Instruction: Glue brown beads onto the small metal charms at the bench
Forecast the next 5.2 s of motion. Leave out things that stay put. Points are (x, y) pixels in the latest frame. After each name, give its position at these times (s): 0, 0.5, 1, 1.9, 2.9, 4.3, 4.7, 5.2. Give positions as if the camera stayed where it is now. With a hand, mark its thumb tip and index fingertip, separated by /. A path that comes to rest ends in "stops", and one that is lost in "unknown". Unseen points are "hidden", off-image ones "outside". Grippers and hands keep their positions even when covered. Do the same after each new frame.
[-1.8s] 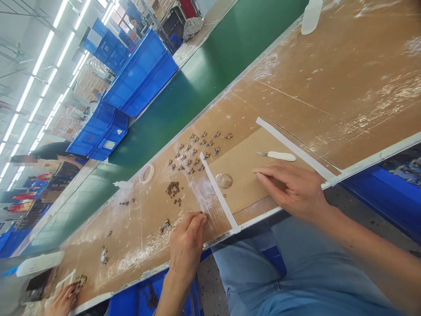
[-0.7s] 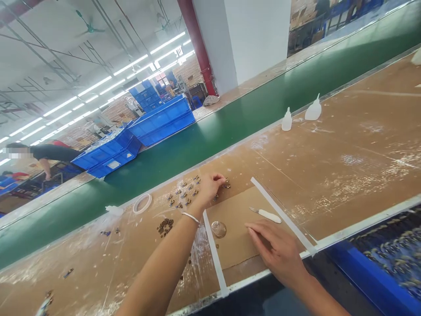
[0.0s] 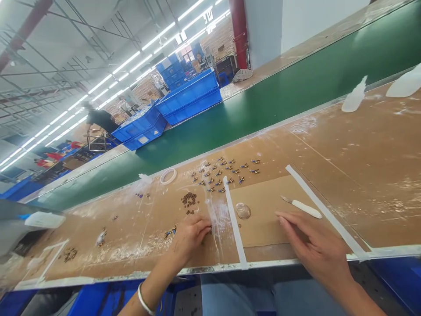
small metal charm: (167, 234) (167, 234) (167, 234) (167, 234) (167, 234) (169, 235) (166, 228) (222, 211)
left hand: (208, 226)/(212, 227) (209, 226)/(211, 227) (220, 247)/(213, 258) (211, 232)/(211, 236) (199, 245)/(203, 248) (167, 235)/(172, 234) (168, 228)/(168, 224) (223, 210)/(222, 209)

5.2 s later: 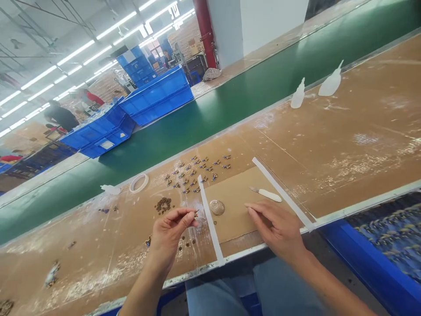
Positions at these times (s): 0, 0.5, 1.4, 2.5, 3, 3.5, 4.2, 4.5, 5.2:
small metal charm: (196, 213) (216, 201) (180, 231) (179, 249) (181, 247) (180, 246) (190, 200) stops
small metal charm: (149, 241) (149, 241) (149, 241) (149, 241) (149, 241) (149, 241) (149, 241) (147, 248) (215, 203)
left hand: (195, 213)/(195, 212) (213, 201)/(214, 203) (179, 235)/(177, 233) (178, 249)/(179, 252) (180, 248)/(182, 252) (179, 246)/(179, 249) (151, 229)/(151, 232) (149, 246)/(152, 245) (214, 202)/(214, 204)

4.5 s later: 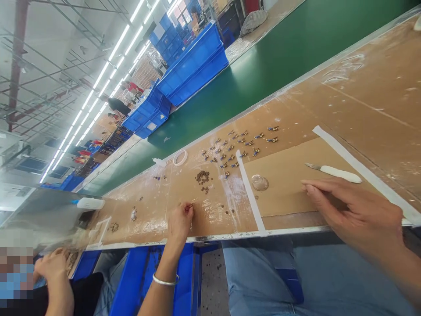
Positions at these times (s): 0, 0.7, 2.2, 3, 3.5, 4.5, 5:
small metal charm: (191, 207) (259, 175) (225, 208) (226, 209) (228, 206) (229, 208) (245, 234)
left hand: (193, 206)/(195, 206) (257, 173)/(257, 176) (224, 210)/(222, 212) (227, 209)/(225, 213) (229, 207)/(229, 213) (227, 211)/(227, 210) (239, 239)/(238, 235)
right hand: (312, 186)/(306, 182) (317, 185)/(310, 179) (314, 187)/(308, 182) (316, 186)/(309, 180) (316, 185)/(309, 181) (317, 186)/(310, 180) (276, 236)/(267, 231)

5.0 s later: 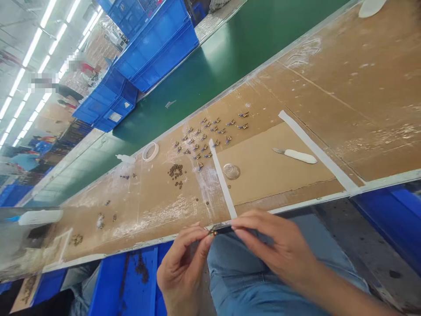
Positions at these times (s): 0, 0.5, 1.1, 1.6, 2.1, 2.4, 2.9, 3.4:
small metal charm: (213, 232) (223, 246) (227, 263) (227, 262) (215, 237) (207, 159) hidden hidden
left hand: (208, 237)/(206, 234) (218, 252)/(218, 254) (219, 271)/(227, 277) (219, 270)/(226, 277) (208, 232)/(208, 231) (206, 157)/(206, 161) (203, 162)/(194, 132) (201, 142)/(189, 126)
right hand: (243, 228)/(234, 225) (232, 249)/(222, 249) (238, 260)/(225, 264) (238, 260)/(223, 261) (244, 242)/(232, 239) (281, 170)/(273, 164) (237, 143)/(233, 115) (202, 152)/(194, 130)

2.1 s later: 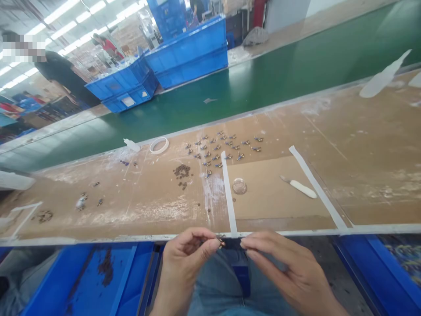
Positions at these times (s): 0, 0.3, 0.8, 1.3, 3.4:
small metal charm: (221, 242) (221, 167) hidden hidden hidden
bunch of beaded metal charms: (219, 150) (219, 150) (224, 149) (211, 145) hidden
left hand: (215, 235)/(213, 235) (222, 165)/(219, 169) (216, 169)/(214, 140) (215, 151)/(207, 133) unknown
right hand: (252, 252)/(243, 246) (295, 195)/(287, 188) (250, 161)/(251, 136) (215, 160)/(211, 138) unknown

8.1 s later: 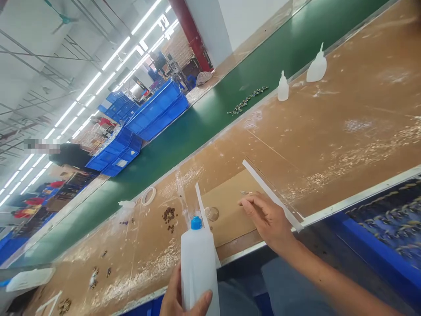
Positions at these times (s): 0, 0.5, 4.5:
large white glue bottle with blue cap: hidden (201, 263) (182, 245)
right hand: (245, 202)/(240, 207) (226, 215)/(222, 207) (237, 183)/(229, 178)

